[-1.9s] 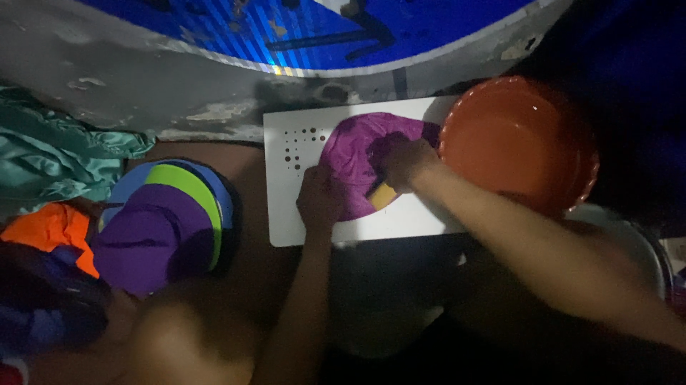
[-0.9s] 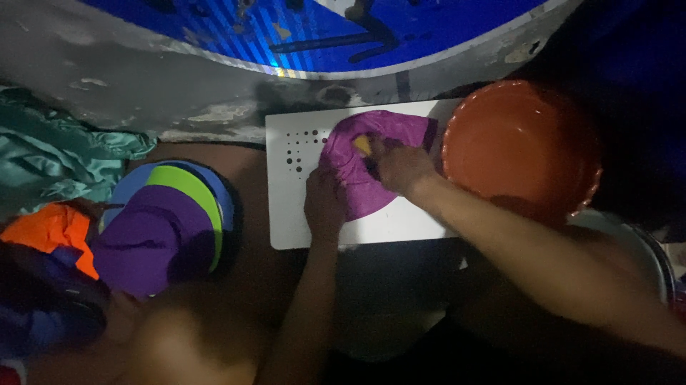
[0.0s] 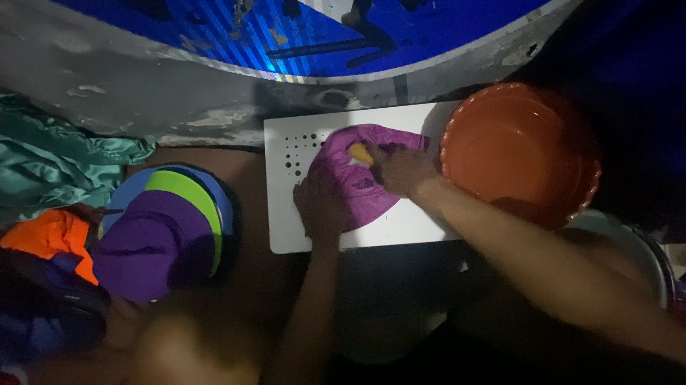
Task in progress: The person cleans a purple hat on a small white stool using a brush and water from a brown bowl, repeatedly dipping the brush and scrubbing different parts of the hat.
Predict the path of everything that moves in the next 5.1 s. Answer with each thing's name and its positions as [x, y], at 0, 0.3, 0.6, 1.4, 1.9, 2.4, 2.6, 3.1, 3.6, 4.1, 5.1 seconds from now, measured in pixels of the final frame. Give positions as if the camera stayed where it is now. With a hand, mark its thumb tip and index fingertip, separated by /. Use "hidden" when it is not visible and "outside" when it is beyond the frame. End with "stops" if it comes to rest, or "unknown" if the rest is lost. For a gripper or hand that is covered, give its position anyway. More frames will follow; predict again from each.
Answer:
yellow scrub brush: [367, 157] [435, 126] [532, 106] [509, 131] [510, 116] [507, 117] [502, 118] [499, 116] [498, 119] [515, 111] [500, 119]
left hand: [347, 195]/[326, 176] [334, 182]/[317, 168] [372, 182]/[357, 159] [377, 192]/[358, 164] [373, 191]/[352, 161] [374, 187]/[344, 156] [376, 184]/[364, 158] [378, 180]/[358, 162] [377, 186]/[350, 155] [374, 186]/[355, 157] [377, 186]/[343, 155]
right hand: [375, 172]/[364, 144] [446, 141]/[444, 124] [537, 136]/[532, 140] [526, 149]/[519, 135] [520, 140]/[516, 131] [517, 126]/[505, 121] [506, 130]/[517, 134] [500, 127]/[515, 118] [495, 114]/[525, 97] [518, 126]/[519, 131] [499, 143]/[486, 119]

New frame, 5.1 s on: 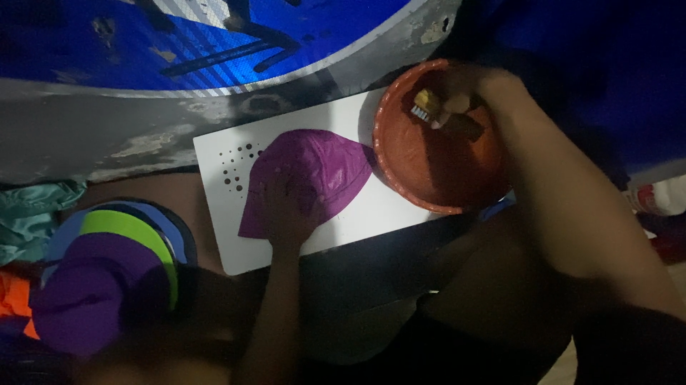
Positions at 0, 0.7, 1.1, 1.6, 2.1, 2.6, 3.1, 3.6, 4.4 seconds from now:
yellow scrub brush: [433, 107] [431, 112] [428, 108] [418, 118] [428, 107] [423, 110] [428, 115] stops
right hand: [436, 132]/[421, 108] [434, 132]/[426, 104] [453, 112]/[455, 110] [427, 115]/[432, 103] [415, 120]/[439, 118] [424, 118]/[439, 124] [428, 126]/[429, 108] [420, 129]/[433, 91] [441, 119]/[456, 124]

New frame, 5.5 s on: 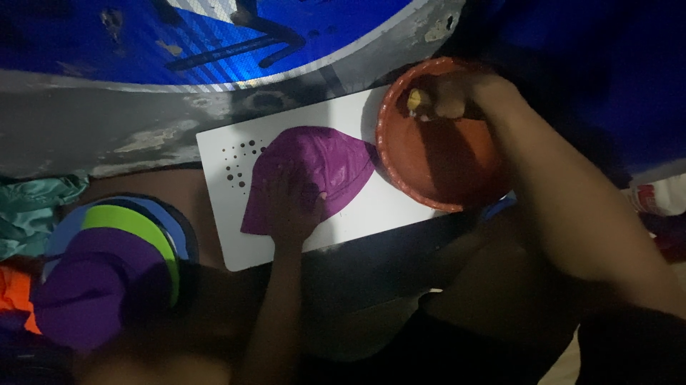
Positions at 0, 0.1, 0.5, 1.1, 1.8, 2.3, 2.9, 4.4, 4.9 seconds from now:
purple bucket hat: [305, 176] [306, 176] [310, 173] [310, 176] [314, 175] [320, 169] [314, 168] [319, 167] [321, 164]
yellow scrub brush: [423, 103] [421, 101] [424, 101] [431, 107] [434, 104] [389, 80] [280, 194] [305, 168] [283, 152]
left hand: [324, 196]/[292, 168] [324, 195]/[302, 169] [315, 191]/[302, 170] [307, 190]/[298, 171] [266, 190]/[263, 196] [265, 195]/[265, 187] [276, 198]/[258, 186] [279, 200]/[270, 187] [277, 197]/[264, 179]
right hand: [424, 120]/[423, 112] [421, 118]/[415, 105] [420, 121]/[416, 100] [428, 120]/[437, 103] [431, 115]/[437, 106] [378, 95]/[377, 62] [289, 211]/[286, 190] [307, 182]/[314, 163] [293, 178]/[290, 142]

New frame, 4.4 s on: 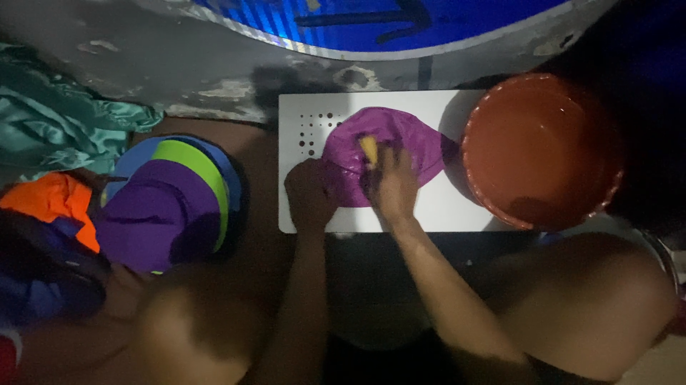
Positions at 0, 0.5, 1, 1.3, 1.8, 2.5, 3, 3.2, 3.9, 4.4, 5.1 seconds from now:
yellow scrub brush: [371, 153] [351, 133] [351, 122] [346, 152] [330, 178] [345, 168] [353, 153] [364, 139] [369, 119] [377, 116] [414, 134]
left hand: [333, 178]/[327, 164] [333, 174]/[323, 154] [338, 181]/[318, 158] [331, 171]/[315, 156] [282, 175]/[294, 162] [330, 173]/[324, 160] [324, 165]/[316, 156] [344, 171]/[327, 160] [350, 177]/[344, 158] [348, 176]/[341, 151] [362, 180]/[348, 151]
right hand: [370, 167]/[381, 150] [353, 160]/[361, 124] [353, 136]/[356, 114] [348, 151]/[351, 138] [326, 191]/[331, 170] [344, 185]/[351, 165] [359, 169]/[362, 147] [365, 158]/[369, 132] [371, 134]/[374, 110] [383, 133]/[382, 110] [409, 149]/[432, 129]

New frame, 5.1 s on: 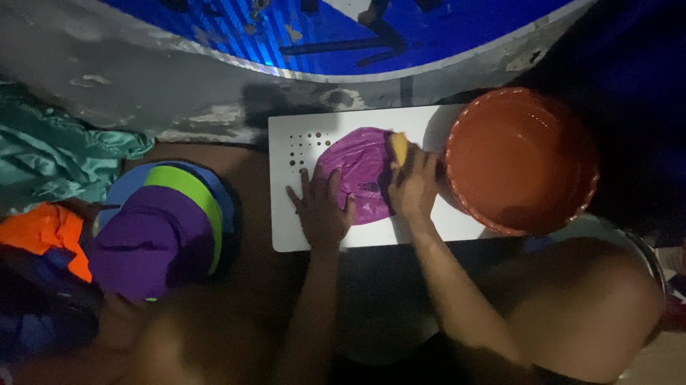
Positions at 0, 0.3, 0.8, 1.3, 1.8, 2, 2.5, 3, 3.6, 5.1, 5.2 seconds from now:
yellow scrub brush: [399, 151] [394, 152] [479, 88] [540, 145] [530, 146] [523, 145] [523, 136] [529, 130] stops
right hand: [395, 165]/[417, 145] [390, 163]/[408, 145] [482, 112]/[486, 98] [514, 147]/[519, 148] [520, 158]/[525, 156] [517, 158]/[522, 155] [513, 157]/[521, 147] [524, 141]/[513, 132] [522, 145]/[508, 120] [537, 141]/[522, 142] [528, 138]/[518, 139]

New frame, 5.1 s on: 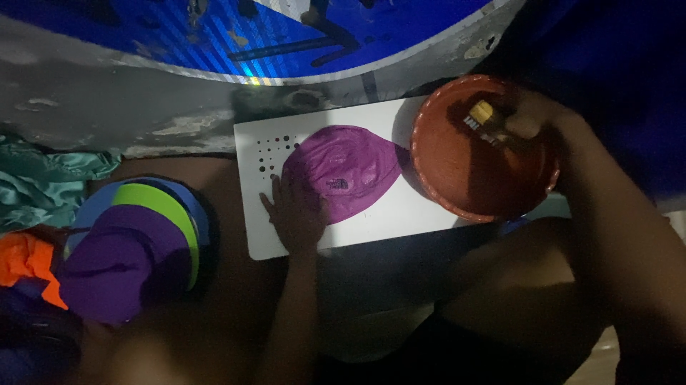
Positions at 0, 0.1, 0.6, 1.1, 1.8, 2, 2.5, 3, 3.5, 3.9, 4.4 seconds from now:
yellow scrub brush: [486, 119] [485, 120] [433, 113] [337, 158] [303, 165] [313, 145] [318, 130] [307, 161] [336, 174] [345, 179] [363, 169]
right hand: [498, 130]/[484, 132] [489, 127]/[480, 129] [427, 123]/[426, 107] [355, 173]/[348, 155] [312, 174]/[310, 156] [321, 161]/[315, 142] [331, 142]/[327, 134] [313, 165]/[319, 148] [337, 188]/[334, 168] [347, 191]/[354, 168] [359, 183]/[368, 165]

